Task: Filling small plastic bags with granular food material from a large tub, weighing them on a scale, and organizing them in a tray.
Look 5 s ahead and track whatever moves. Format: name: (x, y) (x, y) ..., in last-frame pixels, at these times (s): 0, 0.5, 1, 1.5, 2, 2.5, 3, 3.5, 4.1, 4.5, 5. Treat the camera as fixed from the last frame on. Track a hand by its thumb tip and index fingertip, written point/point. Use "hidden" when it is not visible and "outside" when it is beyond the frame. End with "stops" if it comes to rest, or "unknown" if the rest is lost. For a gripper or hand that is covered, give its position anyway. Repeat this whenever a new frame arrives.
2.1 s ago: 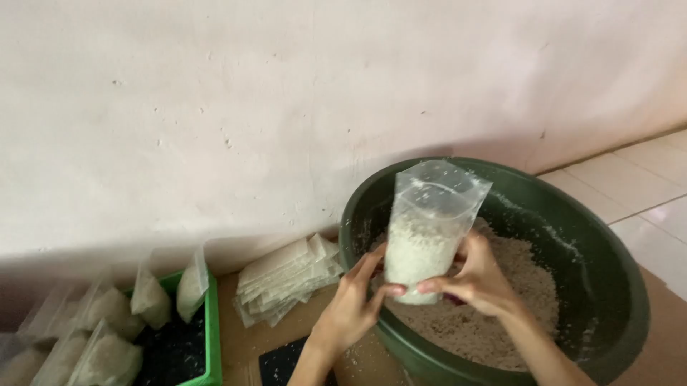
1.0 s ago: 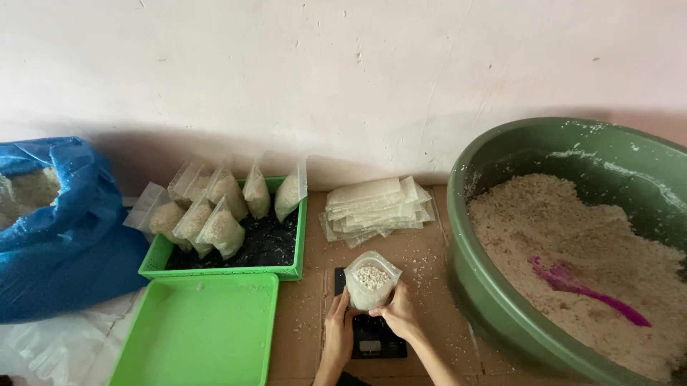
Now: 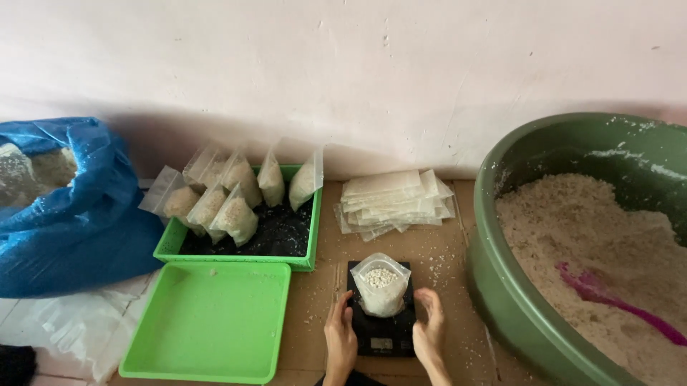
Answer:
clear plastic zip bag: (381, 286) (381, 286) (381, 286) (380, 287) (381, 287) (381, 288) (380, 287) (381, 292) (382, 295) (383, 300) (383, 302)
left hand: (346, 308)/(350, 293) (347, 309)/(354, 299) (352, 311)/(358, 303) (352, 286)/(354, 274) (372, 283)/(353, 259) (384, 269)/(372, 241) (357, 289)/(360, 273) (352, 281)/(357, 284) (371, 294)/(365, 277) (368, 287)/(369, 283) (363, 289)/(369, 287)
right hand: (419, 328)/(417, 292) (423, 324)/(417, 300) (410, 320)/(412, 294) (402, 296)/(407, 274) (402, 290)/(405, 277) (402, 292)/(402, 281) (400, 287)/(401, 277) (405, 284)/(401, 283) (395, 291)/(398, 278) (403, 289)/(399, 289) (409, 288)/(398, 290)

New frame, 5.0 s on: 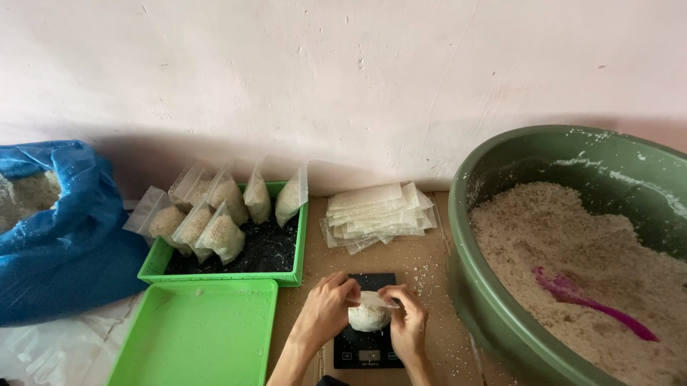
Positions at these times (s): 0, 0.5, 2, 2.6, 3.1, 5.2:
clear plastic zip bag: (368, 311) (371, 315) (370, 309) (369, 309) (297, 247) (258, 226)
left hand: (349, 300)/(354, 297) (355, 300)/(363, 301) (353, 296)/(356, 290) (351, 292)/(349, 300) (273, 235)/(280, 233) (377, 221)/(377, 199)
right hand: (392, 296)/(382, 299) (382, 301)/(376, 302) (400, 305)/(398, 297) (396, 308)/(394, 303) (372, 322)/(373, 320) unknown

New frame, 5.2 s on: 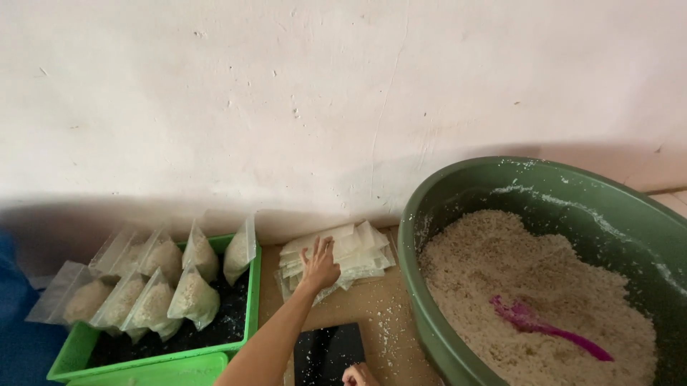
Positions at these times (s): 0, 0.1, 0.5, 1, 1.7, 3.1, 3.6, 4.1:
clear plastic zip bag: (320, 240) (323, 241) (313, 274) (349, 344) (333, 340) (334, 362) (357, 304) (551, 217)
left hand: (335, 266)/(334, 242) (330, 262)/(330, 238) (332, 292)/(286, 260) (357, 375)/(315, 322) outside/(282, 310) (365, 376)/(315, 328) (395, 333)/(341, 266) (578, 263)/(550, 193)

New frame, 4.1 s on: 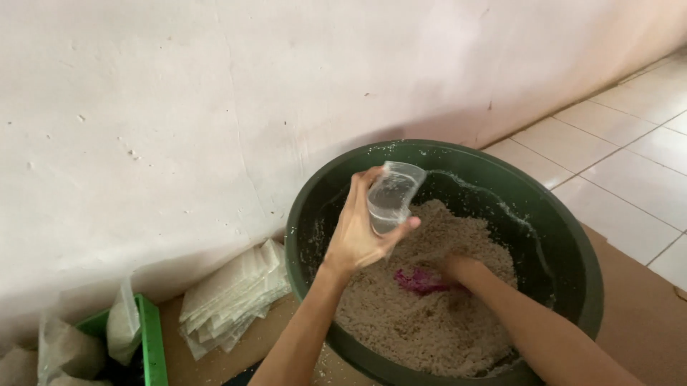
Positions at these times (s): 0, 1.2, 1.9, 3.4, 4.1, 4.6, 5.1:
clear plastic zip bag: (393, 197) (383, 213) (399, 240) (386, 217) (392, 226) (386, 212) (389, 222)
pink plastic scoop: (432, 283) (452, 288) (456, 235) (430, 198) (417, 278) (422, 287) (451, 252)
left hand: (419, 232)/(386, 177) (408, 240)/(379, 200) (418, 267)/(393, 223) (405, 236)/(369, 204) (401, 257)/(375, 210) (390, 238)/(367, 197) (401, 249)/(370, 207)
right hand: (442, 284)/(445, 274) (448, 276)/(456, 276) (472, 229)/(478, 236) (442, 201)/(447, 198) (426, 270)/(440, 269) (425, 278)/(435, 284) (468, 251)/(473, 247)

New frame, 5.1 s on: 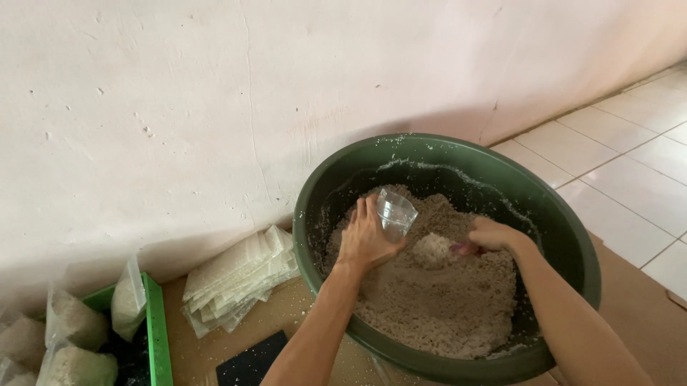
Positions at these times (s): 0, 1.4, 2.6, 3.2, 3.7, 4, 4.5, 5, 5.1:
clear plastic zip bag: (395, 217) (401, 221) (376, 195) (386, 208) (392, 213) (407, 231) stops
pink plastic scoop: (453, 249) (436, 194) (407, 277) (442, 245) (455, 207) (457, 198) (452, 196) (451, 195) (445, 192)
left hand: (406, 243)/(377, 200) (412, 247)/(381, 208) (380, 215)/(356, 180) (392, 230)/(371, 197) (403, 234)/(384, 193) (417, 254)/(402, 211) (419, 254)/(395, 210) stops
right hand: (470, 249)/(475, 245) (450, 203)/(459, 197) (402, 279)/(418, 277) (456, 243)/(468, 248) (475, 213)/(476, 224) (488, 205)/(483, 217) (467, 202)/(472, 210) (474, 197)/(472, 198) (472, 199)/(471, 199)

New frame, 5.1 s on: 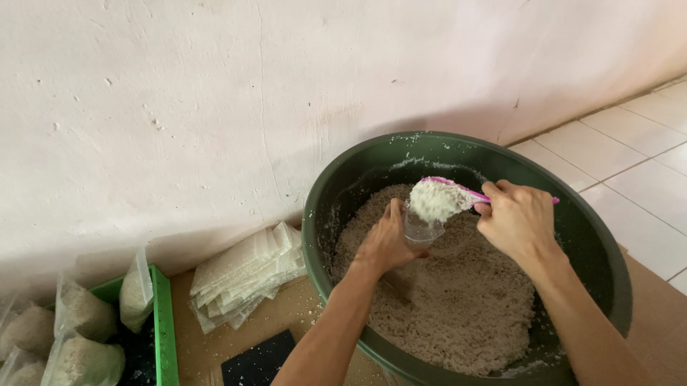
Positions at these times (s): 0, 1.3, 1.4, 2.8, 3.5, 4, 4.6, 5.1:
clear plastic zip bag: (419, 234) (405, 222) (405, 222) (424, 252) stops
pink plastic scoop: (462, 194) (435, 280) (437, 276) (481, 206) (475, 207) (476, 207) (472, 204) (467, 205)
left hand: (431, 254)/(407, 215) (408, 239)/(391, 207) (408, 240)/(392, 208) (440, 274)/(416, 223) (435, 274)/(415, 234) stops
right hand: (490, 203)/(489, 202) (431, 282)/(448, 282) (436, 277)/(453, 276) (489, 214)/(513, 227) (485, 215)/(501, 227) (487, 214)/(505, 227) (480, 209)/(500, 221) (483, 201)/(509, 214)

